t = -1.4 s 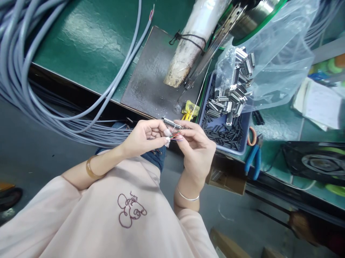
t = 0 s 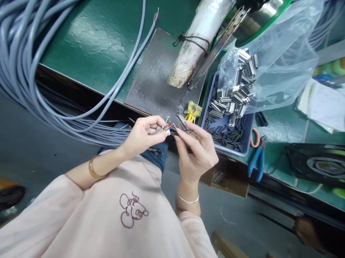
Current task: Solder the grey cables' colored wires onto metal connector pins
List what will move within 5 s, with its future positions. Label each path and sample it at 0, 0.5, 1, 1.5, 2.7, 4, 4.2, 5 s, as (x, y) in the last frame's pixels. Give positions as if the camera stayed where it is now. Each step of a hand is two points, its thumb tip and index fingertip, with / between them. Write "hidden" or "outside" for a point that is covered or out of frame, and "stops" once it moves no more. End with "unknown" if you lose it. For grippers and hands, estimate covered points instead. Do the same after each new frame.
grey cable with colored wire ends: (167, 128) (161, 119) (166, 111) (167, 111) (169, 100) (168, 105) (168, 105) (170, 100)
metal pin connector: (182, 123) (188, 122) (181, 119) (187, 115) (185, 106) (179, 109) (180, 110) (183, 105)
left hand: (174, 137)/(165, 133) (173, 127)/(161, 125) (175, 119)/(165, 118) (180, 120)/(167, 117) (180, 107)/(169, 108) (176, 114)/(166, 111) (175, 115)/(166, 113) (177, 109)/(168, 109)
right hand: (178, 134)/(176, 131) (191, 138)/(188, 134) (182, 128)/(184, 128) (190, 125)/(192, 124) (182, 116)/(183, 119) (182, 117)/(183, 121) (183, 117)/(183, 121) (180, 114)/(182, 117)

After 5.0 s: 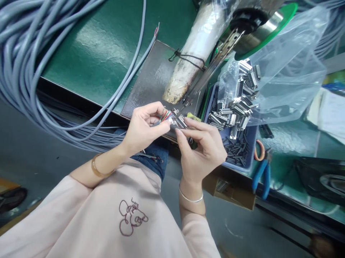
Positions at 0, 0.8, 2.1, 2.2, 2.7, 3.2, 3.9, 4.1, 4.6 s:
grey cable with colored wire ends: (167, 115) (168, 133) (161, 133) (163, 134) (165, 120) (168, 116) (167, 116) stops
metal pin connector: (180, 120) (178, 143) (172, 135) (174, 135) (176, 122) (179, 119) (178, 119) stops
left hand: (173, 124)/(164, 124) (174, 144)/(165, 137) (176, 143)/(159, 137) (174, 143)/(160, 138) (171, 127)/(161, 126) (172, 123)/(165, 123) stops
right hand: (177, 129)/(178, 133) (200, 142)/(199, 140) (197, 148)/(201, 149) (181, 143)/(182, 146) (178, 132)/(178, 137) (178, 128)/(179, 133) (177, 126)/(178, 132) (176, 128)/(177, 134) (176, 129)/(178, 138)

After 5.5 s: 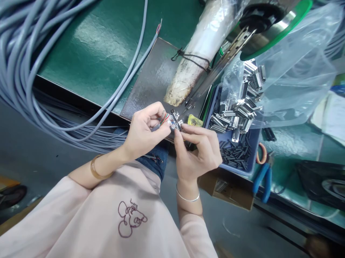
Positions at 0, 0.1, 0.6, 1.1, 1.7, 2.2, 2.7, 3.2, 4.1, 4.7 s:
grey cable with colored wire ends: (166, 119) (166, 119) (165, 121) (168, 144) (169, 153) (169, 150) (171, 150) (172, 153) (164, 143) (166, 136)
metal pin connector: (177, 120) (177, 120) (176, 124) (182, 142) (180, 144) (181, 142) (181, 142) (179, 143) (175, 144) (173, 132)
thin solder wire: hidden hidden hidden hidden hidden hidden hidden (202, 118) (225, 159) hidden
left hand: (175, 125)/(162, 126) (174, 124)/(162, 126) (171, 129)/(162, 128) (163, 153)/(164, 144) (170, 162)/(165, 153) (171, 156)/(163, 148) (171, 157)/(166, 150) (171, 161)/(168, 153) (172, 152)/(159, 144) (170, 144)/(160, 139)
right hand: (177, 129)/(177, 136) (177, 128)/(178, 135) (174, 135)/(175, 142) (225, 158)/(213, 152) (175, 153)/(171, 156) (175, 150)/(170, 153) (177, 148)/(175, 152) (179, 150)/(175, 151) (252, 195)/(274, 202) (177, 143)/(178, 146)

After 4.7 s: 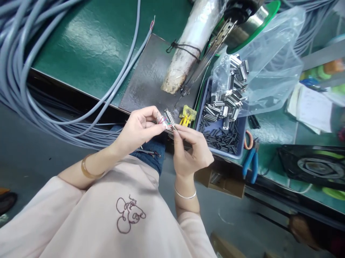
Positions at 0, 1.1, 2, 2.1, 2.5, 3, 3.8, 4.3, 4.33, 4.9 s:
grey cable with colored wire ends: (164, 123) (164, 106) (164, 110) (165, 109) (165, 107) (164, 109) stops
metal pin connector: (170, 120) (174, 106) (172, 107) (173, 107) (174, 105) (173, 109) stops
left hand: (168, 130)/(159, 126) (168, 114)/(161, 111) (167, 118)/(161, 115) stops
right hand: (174, 131)/(175, 132) (174, 118)/(177, 119) (175, 121)/(176, 123) (175, 120)/(176, 121) (174, 117)/(175, 120) (175, 120)/(175, 126) (174, 122)/(176, 124) (174, 119)/(175, 125) (174, 119)/(175, 125) (175, 119)/(177, 123)

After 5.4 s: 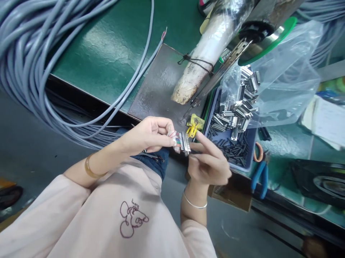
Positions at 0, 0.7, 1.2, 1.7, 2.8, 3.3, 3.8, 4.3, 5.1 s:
grey cable with colored wire ends: (174, 141) (165, 149) (172, 129) (174, 120) (175, 117) (172, 122) (142, 135) (158, 132) (173, 141)
metal pin connector: (184, 143) (181, 141) (179, 125) (181, 117) (183, 114) (180, 120) (157, 124) (186, 125) (182, 142)
left hand: (178, 148)/(169, 139) (173, 152)/(172, 154) (177, 135)/(167, 132) (177, 127)/(170, 124) (179, 124)/(172, 121) (177, 130)/(169, 127) (150, 139)/(145, 128) (159, 130)/(147, 126) (179, 149)/(175, 145)
right hand: (190, 156)/(192, 162) (189, 140)/(191, 146) (186, 140)/(187, 143) (184, 131)/(185, 137) (183, 126)/(183, 131) (182, 133)/(183, 138) (226, 135)/(230, 148) (236, 130)/(231, 146) (192, 146)/(189, 149)

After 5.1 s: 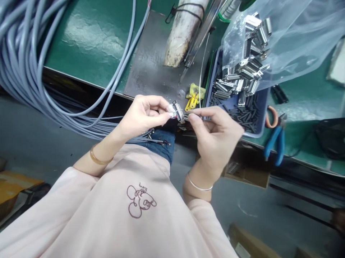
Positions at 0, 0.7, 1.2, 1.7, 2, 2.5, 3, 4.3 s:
grey cable with colored wire ends: (169, 113) (171, 118) (169, 118) (167, 119) (166, 120) (166, 120) (164, 124) (166, 112)
metal pin connector: (178, 112) (179, 117) (177, 116) (175, 117) (175, 118) (175, 119) (174, 121) (171, 104)
thin solder wire: (202, 79) (197, 74) (193, 78) (195, 77) (192, 79) (190, 80) (190, 83) (193, 83)
left hand: (176, 119)/(172, 116) (174, 126)/(174, 123) (173, 125)/(171, 123) (170, 126)/(168, 123) (171, 126)/(168, 125) (169, 125)/(167, 125) (169, 128)/(166, 128) (174, 118)/(166, 115)
right hand: (190, 114)/(187, 118) (187, 111)/(184, 120) (185, 110)/(182, 120) (184, 110)/(185, 124) (183, 108)/(185, 127) (183, 109)/(184, 123) (178, 110)/(186, 130) (177, 115)/(176, 111)

